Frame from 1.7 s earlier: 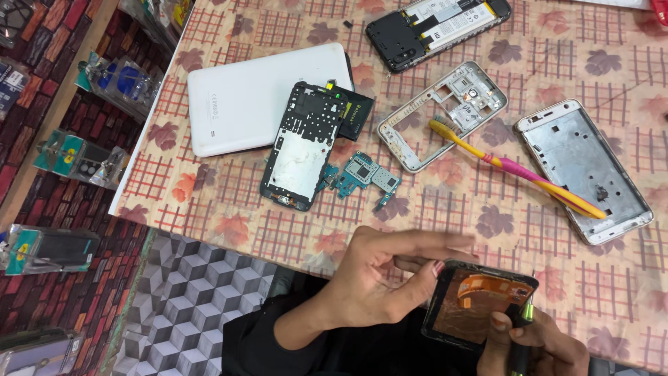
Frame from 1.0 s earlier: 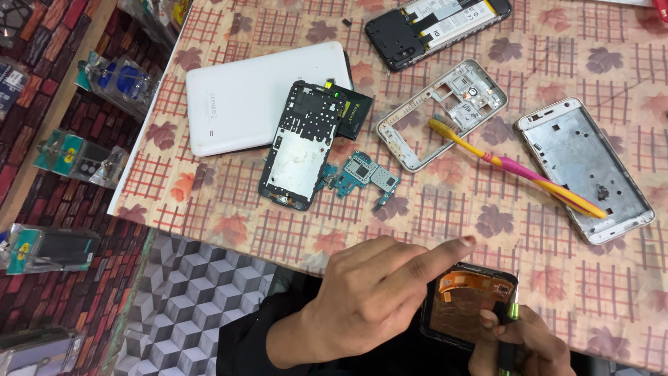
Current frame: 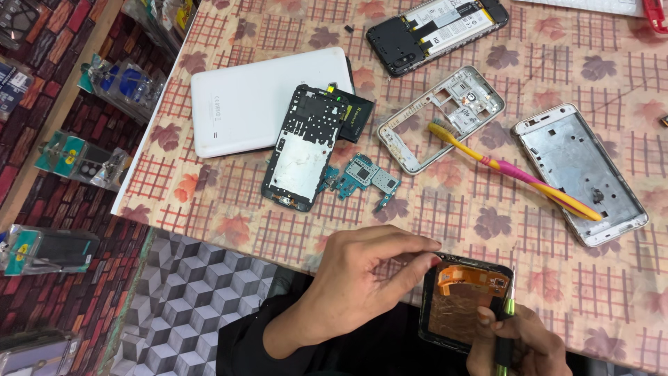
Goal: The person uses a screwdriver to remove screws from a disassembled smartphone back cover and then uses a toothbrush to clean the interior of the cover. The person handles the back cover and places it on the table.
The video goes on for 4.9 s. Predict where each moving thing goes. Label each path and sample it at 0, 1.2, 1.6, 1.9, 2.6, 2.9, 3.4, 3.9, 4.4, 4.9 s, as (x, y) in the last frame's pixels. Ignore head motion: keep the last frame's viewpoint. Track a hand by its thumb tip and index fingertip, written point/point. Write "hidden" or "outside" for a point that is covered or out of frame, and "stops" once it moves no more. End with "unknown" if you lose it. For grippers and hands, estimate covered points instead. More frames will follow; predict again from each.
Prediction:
black phone panel with copper backing: (464, 305) (465, 308) (464, 309) (448, 314) stops
green and black screwdriver: (505, 336) (504, 339) (501, 338) (485, 343) stops
left hand: (429, 263)/(430, 250) (426, 249)/(417, 249) (448, 271)/(442, 256) (442, 289)/(444, 272) (436, 286)/(435, 265) (438, 279)/(437, 268) (436, 274)/(436, 261) (437, 278)/(437, 262) (438, 274)/(436, 264) (439, 286)/(437, 268)
right hand: (484, 313)/(511, 316) (485, 310)/(512, 319) (482, 312)/(506, 318) (460, 315)/(482, 328) (460, 313)/(483, 324) (459, 312)/(481, 323) (466, 312)/(481, 323) (465, 309)/(483, 323) stops

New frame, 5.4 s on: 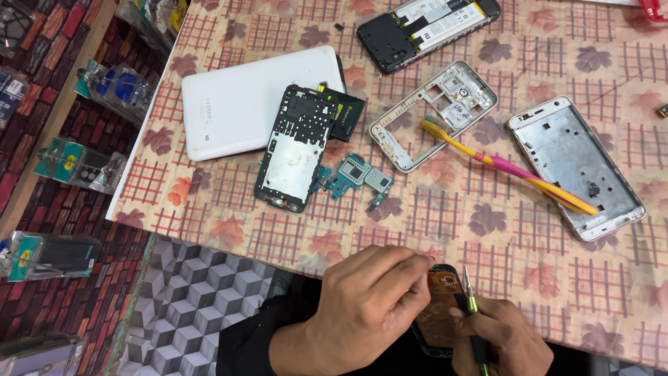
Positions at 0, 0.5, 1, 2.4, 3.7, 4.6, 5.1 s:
black phone panel with copper backing: (436, 309) (438, 308) (442, 305) (441, 304) (444, 301) (449, 291) (446, 284)
green and black screwdriver: (477, 334) (480, 334) (483, 330) (486, 332) (486, 327) (502, 320) (579, 355)
left hand: (425, 272)/(422, 261) (424, 275)/(424, 260) (394, 245)/(379, 248) (417, 269)/(412, 256) (394, 247)/(414, 229) (401, 252)/(415, 214) (404, 251)/(412, 213)
right hand: (456, 307)/(472, 318) (454, 305)/(473, 317) (464, 301)/(483, 312) (465, 300)/(485, 311) (464, 305)/(483, 307) (476, 283)/(494, 285) (545, 333)/(574, 338)

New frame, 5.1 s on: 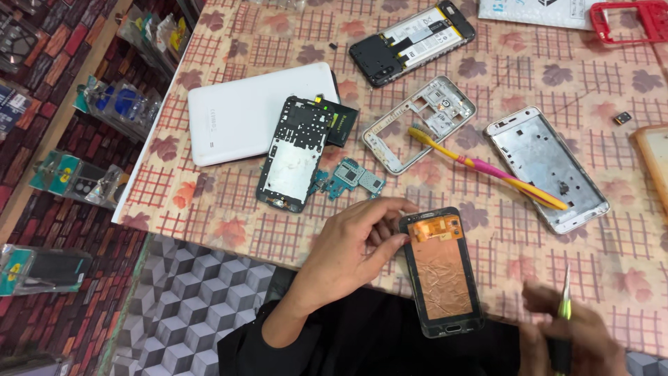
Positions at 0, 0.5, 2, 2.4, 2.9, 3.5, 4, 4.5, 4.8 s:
black phone panel with copper backing: (441, 272) (440, 270) (452, 297) (449, 292) (446, 295) (441, 293) stops
green and black screwdriver: (562, 336) (481, 351) (478, 329) (480, 324) (466, 330) (462, 325) (461, 326) (461, 318) (460, 326)
left hand: (403, 243)/(410, 209) (404, 236)/(412, 197) (436, 290)/(435, 246) (440, 285)/(449, 247) (447, 275)/(457, 253) (445, 274)/(454, 254) (449, 270)/(458, 248) (447, 267)/(452, 246) (448, 270)/(458, 250)
right hand: (531, 319)/(556, 322) (469, 367)/(471, 341) (464, 306)/(493, 302) (467, 302)/(492, 310) (453, 302)/(471, 316) (445, 295)/(463, 307) (444, 298)/(464, 312) (444, 289)/(462, 303) (442, 299)/(462, 313)

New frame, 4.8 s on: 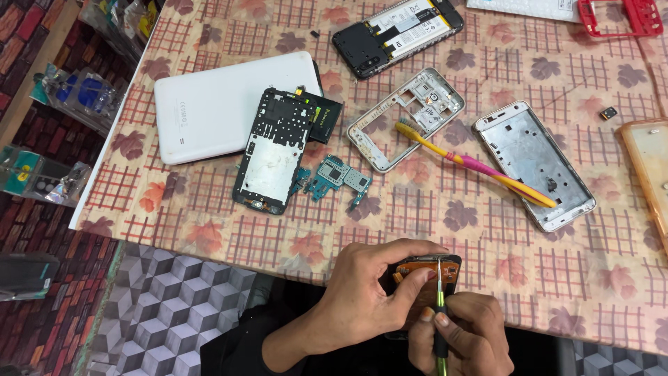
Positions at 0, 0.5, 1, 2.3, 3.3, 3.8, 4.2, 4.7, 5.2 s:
black phone panel with copper backing: (421, 299) (424, 298) (424, 296) (402, 289) (445, 265) (452, 265) (467, 262) stops
green and black screwdriver: (441, 331) (457, 321) (450, 330) (445, 325) (504, 295) (485, 218) (458, 183) (499, 197) (483, 201)
left hand: (429, 274)/(439, 253) (434, 274)/(440, 252) (431, 272)/(437, 249) (405, 241)/(397, 236) (421, 296)/(419, 257) (433, 301)/(422, 263) (450, 285)/(438, 279) (445, 298)/(436, 283) (443, 303)/(436, 289)
right hand: (423, 303)/(443, 317) (441, 294)/(460, 306) (432, 305)/(451, 315) (412, 289)/(424, 275) (471, 271)/(473, 254) (449, 229)/(443, 208) (454, 212)/(456, 230) (459, 208)/(445, 208) (450, 220)/(447, 211)

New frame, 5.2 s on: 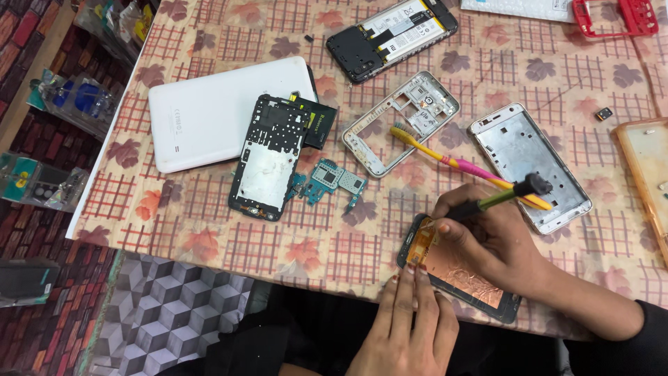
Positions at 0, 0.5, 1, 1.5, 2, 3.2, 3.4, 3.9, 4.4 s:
green and black screwdriver: (477, 206) (437, 187) (438, 216) (434, 211) (437, 214) (442, 237) (444, 236) (439, 243) (450, 238)
left hand: (439, 308)/(432, 295) (439, 307)/(428, 297) (442, 307)/(433, 294) (440, 308)/(432, 292) (442, 309)/(433, 293) (445, 295)/(428, 295) (444, 294)/(427, 296) (444, 295)/(436, 291) (450, 297)/(434, 291)
right hand: (445, 226)/(442, 216) (416, 218)/(424, 219) (410, 241)/(414, 234) (408, 243)/(415, 228) (411, 242)/(415, 228) (417, 258)/(419, 260) (414, 256)/(416, 256) (413, 261)/(413, 259) (423, 256)/(417, 256)

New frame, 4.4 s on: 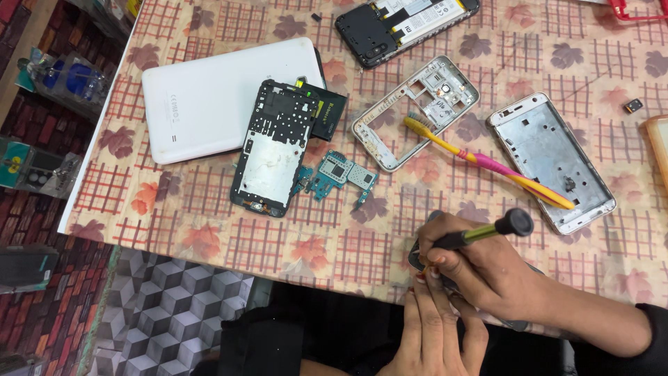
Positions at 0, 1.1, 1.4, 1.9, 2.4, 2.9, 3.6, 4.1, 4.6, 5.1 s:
green and black screwdriver: (464, 237) (460, 229) (454, 232) (451, 236) (453, 235) (460, 230) (460, 229) (455, 230) (448, 235) (455, 228)
left hand: (461, 299)/(444, 292) (459, 300)/(447, 282) stops

